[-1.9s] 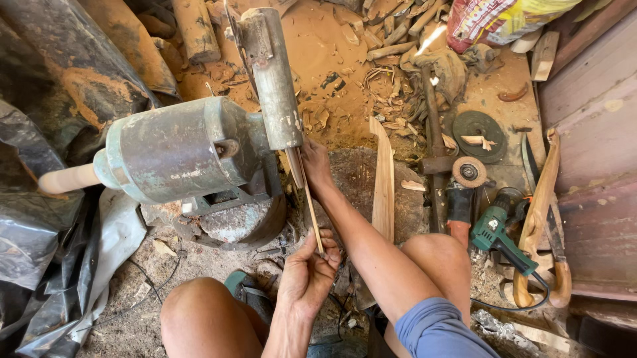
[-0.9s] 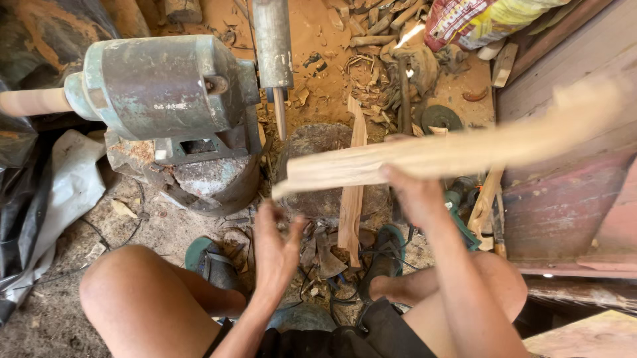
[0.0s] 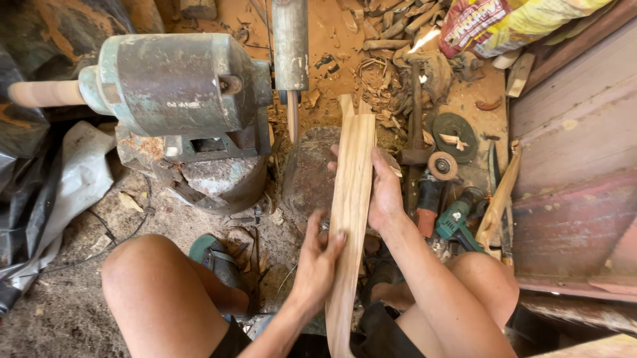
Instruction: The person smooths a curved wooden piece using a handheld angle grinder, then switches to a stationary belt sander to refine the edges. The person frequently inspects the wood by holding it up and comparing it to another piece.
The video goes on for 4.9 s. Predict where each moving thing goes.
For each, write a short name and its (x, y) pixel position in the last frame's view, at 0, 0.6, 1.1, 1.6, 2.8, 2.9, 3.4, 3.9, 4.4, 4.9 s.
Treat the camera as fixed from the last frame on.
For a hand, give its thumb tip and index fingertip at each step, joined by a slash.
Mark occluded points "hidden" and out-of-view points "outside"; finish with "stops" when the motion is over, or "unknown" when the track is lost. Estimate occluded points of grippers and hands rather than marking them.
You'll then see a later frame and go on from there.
pale curved wooden piece with saw marks: (349, 224) (313, 204) (312, 212) (310, 219) (311, 223) (312, 225) (335, 233) (315, 211) (310, 150) (292, 34)
left hand: (343, 235)/(330, 213) (309, 206)/(309, 191) (309, 217)/(310, 204) (308, 231)/(311, 216) (307, 224)/(311, 213) (312, 236)/(313, 223) (334, 255)/(316, 237) (309, 226)/(312, 208) (305, 191)/(312, 185) (267, 146)/(304, 140)
right hand: (377, 149)/(347, 144) (313, 119)/(299, 127) (310, 125)/(303, 117) (308, 134)/(296, 139) (308, 130)/(303, 118) (313, 137)/(305, 128) (346, 147)/(321, 138) (315, 135)/(301, 150) (314, 82)/(304, 83) (323, 60)/(311, 62)

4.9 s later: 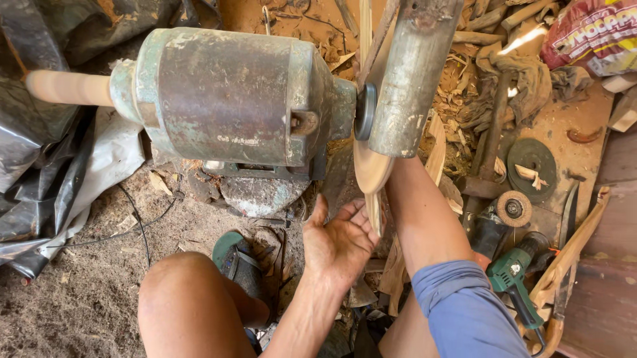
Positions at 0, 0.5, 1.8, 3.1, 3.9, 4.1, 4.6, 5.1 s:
pale curved wooden piece with saw marks: (366, 55) (365, 52) (357, 224) (389, 307) (365, 274) (357, 268) (358, 292) (435, 275)
left hand: (319, 194)/(365, 197) (316, 184)/(363, 180) (358, 323)/(372, 317) outside (365, 271)/(370, 262) (360, 259)/(364, 257) (360, 307)/(363, 288) (273, 198)/(269, 200)
right hand: (392, 80)/(377, 81) (385, 79)/(370, 83) (367, 164)/(357, 144) (442, 241)/(406, 209) (384, 159)/(357, 164) (370, 151)/(347, 158) (378, 198)/(359, 173) (477, 256)/(477, 243)

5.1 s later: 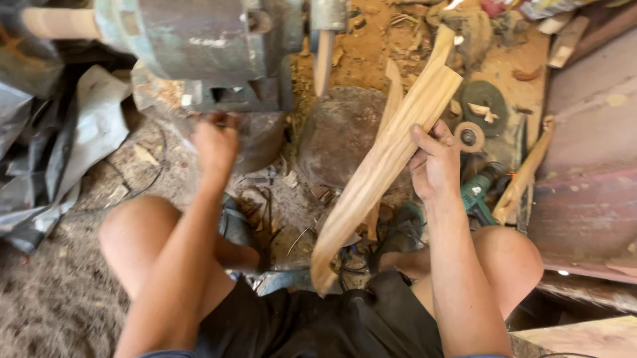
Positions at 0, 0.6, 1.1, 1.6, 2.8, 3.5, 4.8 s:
pale curved wooden piece with saw marks: (386, 159) (403, 151) (413, 153) (431, 144) (398, 196) (336, 176) (356, 172)
reddish curved wooden piece: (390, 109) (390, 109) (390, 109) (390, 109) (390, 109) (375, 146) (361, 172)
left hand: (239, 123)/(237, 130) (208, 101)/(198, 120) (201, 96)/(190, 120) (356, 202)/(347, 184) (377, 158)/(382, 158) (326, 159)/(337, 151) (368, 163)/(339, 145)
right hand: (416, 132)/(416, 122) (442, 128)/(446, 116) (446, 136)/(449, 125) (447, 144)/(451, 130) (393, 195)/(396, 188) (351, 204)/(390, 172) (367, 206)/(359, 207)

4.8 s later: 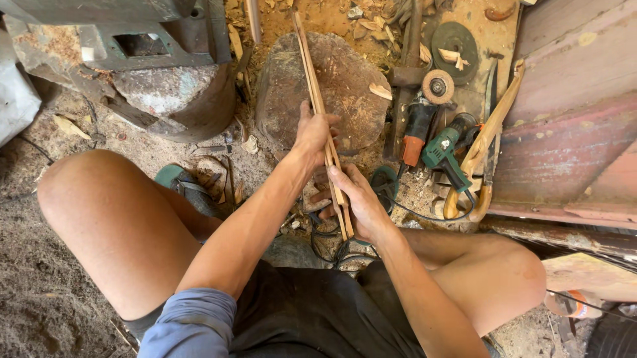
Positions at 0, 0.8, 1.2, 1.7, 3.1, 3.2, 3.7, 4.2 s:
pale curved wooden piece with saw marks: (323, 131) (340, 115) (366, 84) (363, 83) (383, 115) (382, 115) (375, 114) (366, 83)
reddish curved wooden piece: (328, 131) (351, 113) (381, 87) (372, 80) (406, 114) (404, 113) (392, 114) (381, 82)
left hand: (336, 121)/(304, 101) (350, 82)/(358, 87) (394, 63)/(368, 35) (337, 11)/(386, 40) (413, 98)/(411, 99) (411, 98)/(410, 99) (402, 89)/(402, 93) (381, 75)/(380, 78)
right hand: (335, 168)/(327, 170) (351, 172)/(352, 158) (347, 211)/(361, 201) (359, 214)/(379, 197) (363, 233)/(346, 204) (362, 231)/(345, 202) (342, 215)/(379, 165) (342, 215)/(374, 165)

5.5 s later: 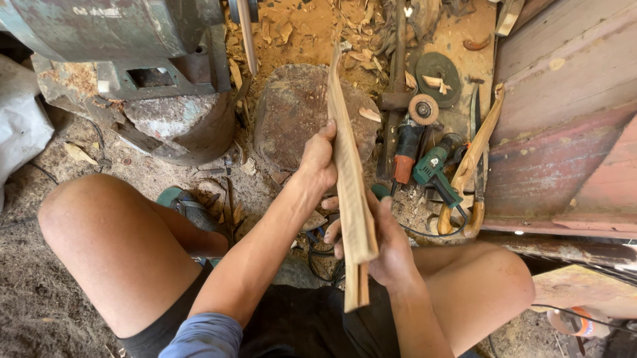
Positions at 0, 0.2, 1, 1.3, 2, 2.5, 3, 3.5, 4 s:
pale curved wooden piece with saw marks: (348, 174) (345, 180) (338, 163) (330, 147) (320, 126) (329, 116) (324, 133) (277, 84) (259, 65)
reddish curved wooden piece: (361, 194) (359, 195) (347, 187) (337, 156) (345, 82) stops
left hand: (331, 122)/(345, 128) (324, 128)/(341, 131) (327, 124)/(340, 133) (342, 133)/(337, 134) (304, 143)/(304, 131) (162, 72)/(149, 102) (178, 91)/(181, 110) (307, 162)/(293, 146) (286, 115)/(266, 103)
right hand: (391, 202)/(348, 181) (376, 197)/(342, 174) (352, 188)/(344, 164) (338, 193)/(345, 161) (323, 94)/(310, 90) (330, 53)/(298, 58) (320, 66)/(295, 67) (285, 55)/(263, 67) (265, 36)/(253, 45)

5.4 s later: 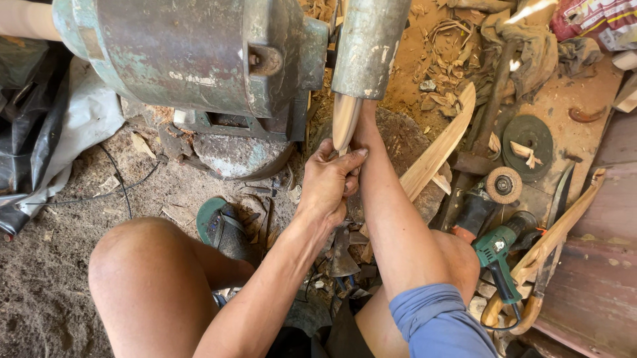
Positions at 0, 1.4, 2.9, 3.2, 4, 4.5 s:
pale curved wooden piece with saw marks: (343, 149) (380, 186) (344, 215) (339, 233) (351, 185) (346, 197)
left hand: (364, 152)/(352, 142) (391, 318)/(345, 249) (362, 280)/(353, 235) (359, 301)/(350, 258) (375, 245)/(355, 202) (368, 260)/(347, 211)
right hand: (356, 73)/(345, 78) (407, 140)/(377, 135) (356, 132)/(353, 109) (359, 145)/(353, 128) (370, 90)/(349, 97) (363, 100)/(344, 104)

